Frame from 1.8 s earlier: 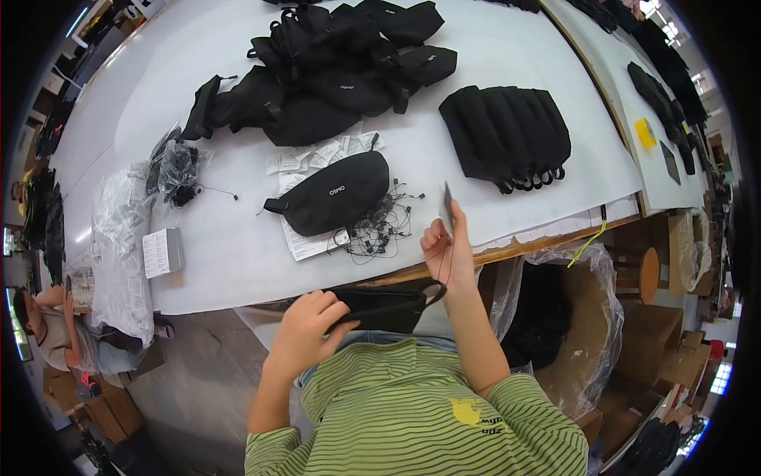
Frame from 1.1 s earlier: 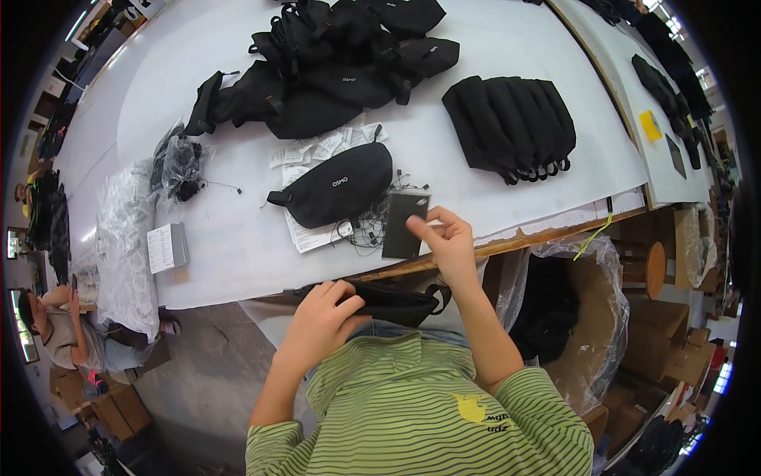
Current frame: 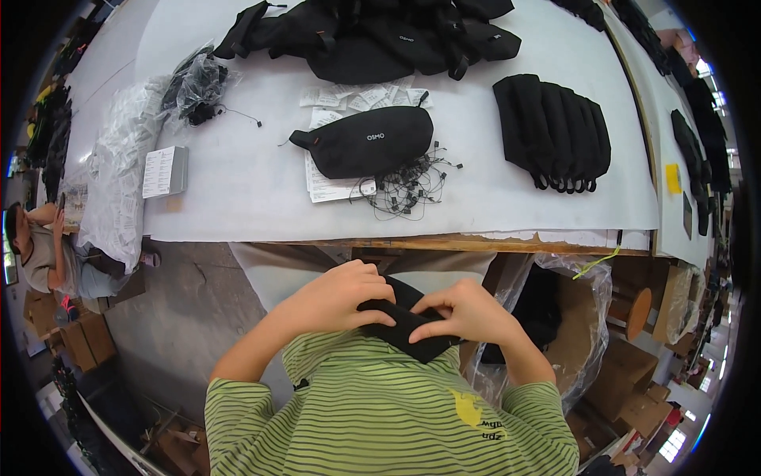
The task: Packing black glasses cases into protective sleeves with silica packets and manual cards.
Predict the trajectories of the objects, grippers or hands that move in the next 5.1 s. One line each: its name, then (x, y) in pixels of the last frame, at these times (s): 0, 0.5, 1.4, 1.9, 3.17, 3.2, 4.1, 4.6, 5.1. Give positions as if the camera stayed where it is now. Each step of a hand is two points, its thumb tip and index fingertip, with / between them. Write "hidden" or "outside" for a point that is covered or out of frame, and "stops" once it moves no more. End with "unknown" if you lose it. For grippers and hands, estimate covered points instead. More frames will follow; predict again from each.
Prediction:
black OSMO zip pouch: (404, 319) (388, 304) (371, 193) (390, 217) (376, 228) (374, 229) (331, 202) (319, 197) (324, 196)
left hand: (388, 320)/(387, 304) (328, 106)/(331, 95) (374, 202)/(380, 188) (383, 210)/(387, 197) (365, 202)/(381, 196) (363, 201)/(381, 195) (321, 189)/(322, 178) (314, 189)/(309, 176) (323, 191)/(315, 179)
right hand: (414, 335)/(419, 317) (417, 331)/(427, 317) (411, 242)/(421, 231) (462, 205)/(440, 189) (394, 307)/(405, 300) (393, 308)/(404, 301) (409, 281)/(413, 235) (398, 278)/(407, 270) (402, 280)/(409, 271)

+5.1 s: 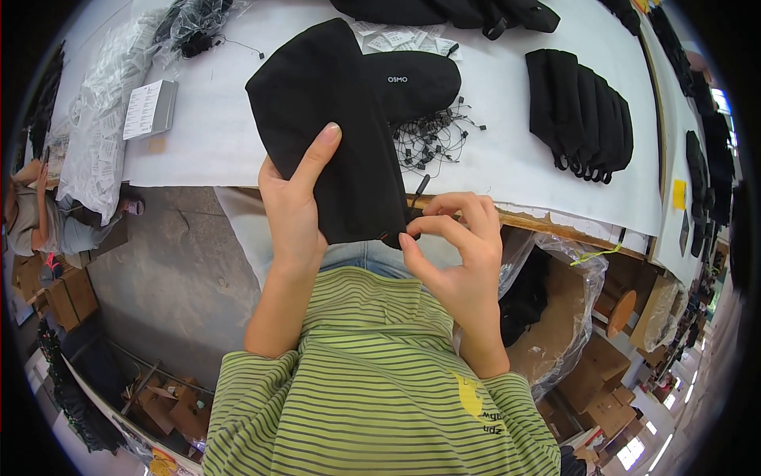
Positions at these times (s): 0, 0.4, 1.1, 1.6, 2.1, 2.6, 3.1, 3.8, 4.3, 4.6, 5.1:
black OSMO zip pouch: (333, 137) (341, 139) (342, 138) (348, 140) (349, 141) (340, 138) (393, 183) (403, 218) (435, 199) (678, 152) (622, 137)
left hand: (334, 130)/(323, 115) (342, 130)/(331, 118) (343, 131)/(332, 117) (350, 131)/(339, 119) (352, 133)/(340, 121) (339, 128)/(334, 116) (328, 165)/(303, 95) (386, 171)/(381, 105) (367, 132)/(386, 143) (321, 131)/(341, 148) (322, 107)/(331, 102)
right hand: (412, 244)/(422, 234) (422, 245)/(426, 233) (416, 248)/(422, 236) (421, 246)/(427, 232) (422, 244)/(426, 234) (413, 233)/(421, 228) (458, 200)/(450, 201) (434, 230)/(428, 166) (494, 188)/(487, 180) (685, 197)/(690, 193) (613, 177)/(627, 154)

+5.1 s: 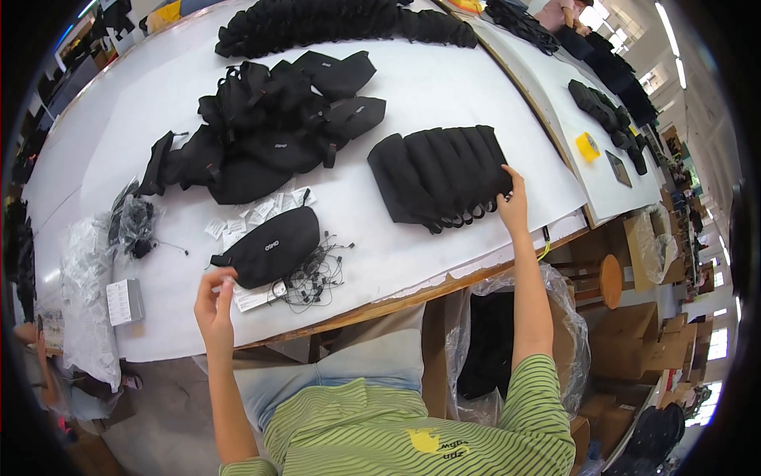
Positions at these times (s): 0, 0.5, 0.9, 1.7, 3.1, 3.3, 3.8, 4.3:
black OSMO zip pouch: (271, 248) (271, 248) (271, 248) (271, 248) (271, 248) (271, 248) (271, 248) (291, 273)
dark manual tag card: (256, 295) (257, 290) (234, 291) (259, 311) (297, 350) (300, 354) (300, 338) (296, 339)
black tag string: hidden (349, 243) (379, 249) (330, 256) (302, 324) (302, 329) (299, 321) (300, 328)
left hand: (232, 283)/(237, 277) (246, 293)/(222, 274) (221, 301)/(214, 302) (243, 311)/(236, 297) (291, 325)/(295, 321) (298, 328)/(297, 324) (224, 261)/(220, 255) (284, 326)/(287, 321)
right hand: (504, 197)/(505, 169) (361, 249)/(363, 242) (405, 243)/(409, 237) (338, 254)/(345, 253) (307, 327)/(309, 320) (305, 331)/(306, 322) (306, 334)/(312, 334) (306, 335)/(309, 332)

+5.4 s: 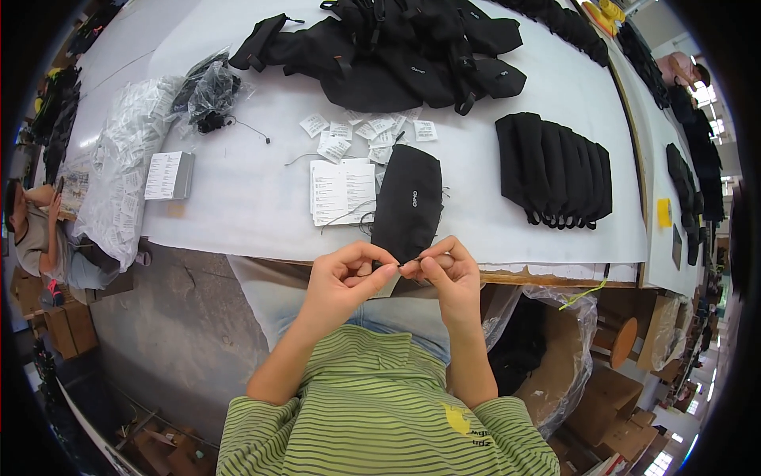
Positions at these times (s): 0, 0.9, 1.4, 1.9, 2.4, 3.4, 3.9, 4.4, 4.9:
black OSMO zip pouch: (407, 202) (406, 205) (426, 220) (404, 251) (396, 257) (368, 209) (322, 228) (372, 285) (376, 294)
dark manual tag card: (383, 286) (414, 288) (439, 307) (426, 309) (426, 312) (440, 289) (515, 232) (474, 198) (435, 217)
black tag string: (400, 265) (410, 271) hidden hidden hidden hidden (457, 240) (449, 247) hidden
left hand: (391, 268)/(392, 263) (399, 285)/(398, 279) (408, 256)/(419, 238) (388, 273)/(396, 255) (378, 271)/(392, 257) (352, 237)/(340, 226) (307, 249)/(297, 238) (358, 300)/(347, 288) (359, 311)/(351, 294)
right hand: (423, 261)/(425, 257) (406, 259)/(412, 258) (445, 233)/(446, 225) (434, 256)/(434, 246) (421, 262)/(422, 251) (428, 273)/(427, 246) (517, 247)/(510, 238) (487, 199)/(471, 212) (449, 217)/(438, 232)

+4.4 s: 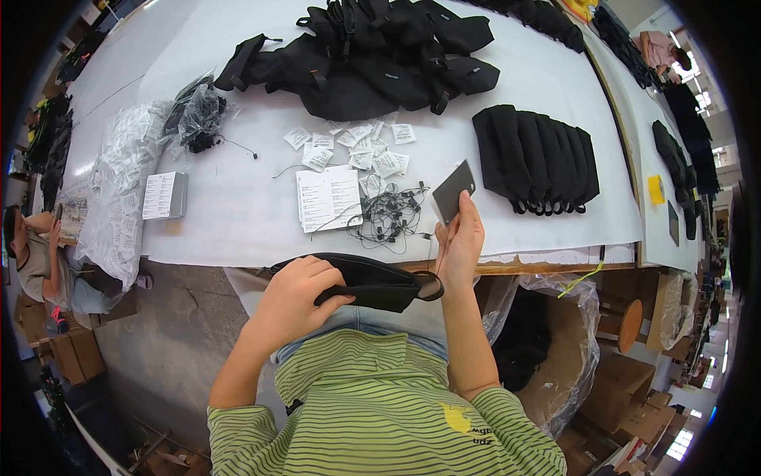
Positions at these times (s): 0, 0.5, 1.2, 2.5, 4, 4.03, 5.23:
black OSMO zip pouch: (359, 282) (364, 291) (371, 268) (348, 231) (339, 225) (343, 230) (380, 223)
dark manual tag card: (453, 192) (416, 214) hidden hidden hidden hidden hidden
left hand: (348, 300)/(337, 289) (350, 310)/(341, 294) (317, 160)/(298, 152) (356, 234)/(353, 216) (321, 216)/(343, 207) (325, 221)/(348, 211) (294, 227)/(303, 192)
right hand: (466, 191)/(452, 205) (429, 212)/(421, 228) (404, 297)/(406, 282) (422, 245)/(406, 244) (384, 281)/(369, 257) (386, 278)/(365, 258) (442, 206)/(429, 216)

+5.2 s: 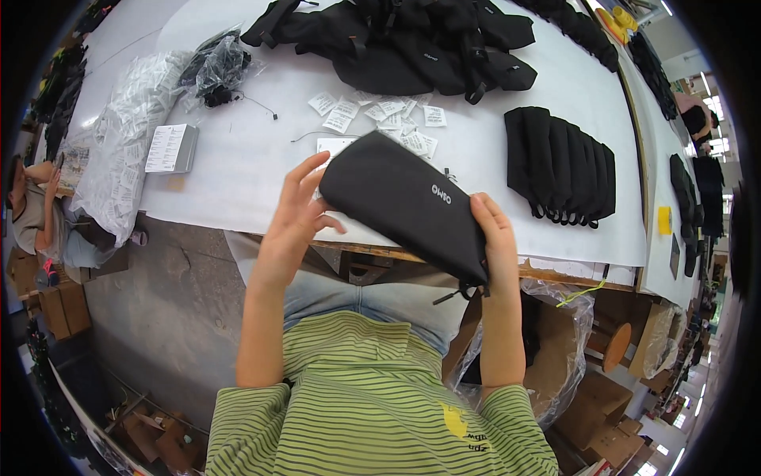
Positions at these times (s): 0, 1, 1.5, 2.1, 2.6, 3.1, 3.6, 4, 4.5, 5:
black OSMO zip pouch: (408, 205) (289, 209) (278, 248) (392, 207) (654, 202) (605, 186) (621, 189) stops
left hand: (312, 196)/(325, 160) (288, 227)/(294, 190) (298, 283)/(290, 223) (345, 222)/(360, 200) (343, 218)/(360, 220) (350, 214)/(355, 211) (328, 183)/(297, 152) (328, 185)/(304, 155) (323, 185)/(303, 156) (322, 186)/(302, 165)
right hand: (469, 197)/(454, 205) (417, 291)/(415, 274) (428, 281)/(421, 287) (413, 274)/(413, 231) (629, 221)/(634, 215) (592, 219)/(605, 204) (558, 201)/(569, 188) (570, 198)/(567, 196) (565, 214)/(557, 207) (560, 221)/(557, 214)

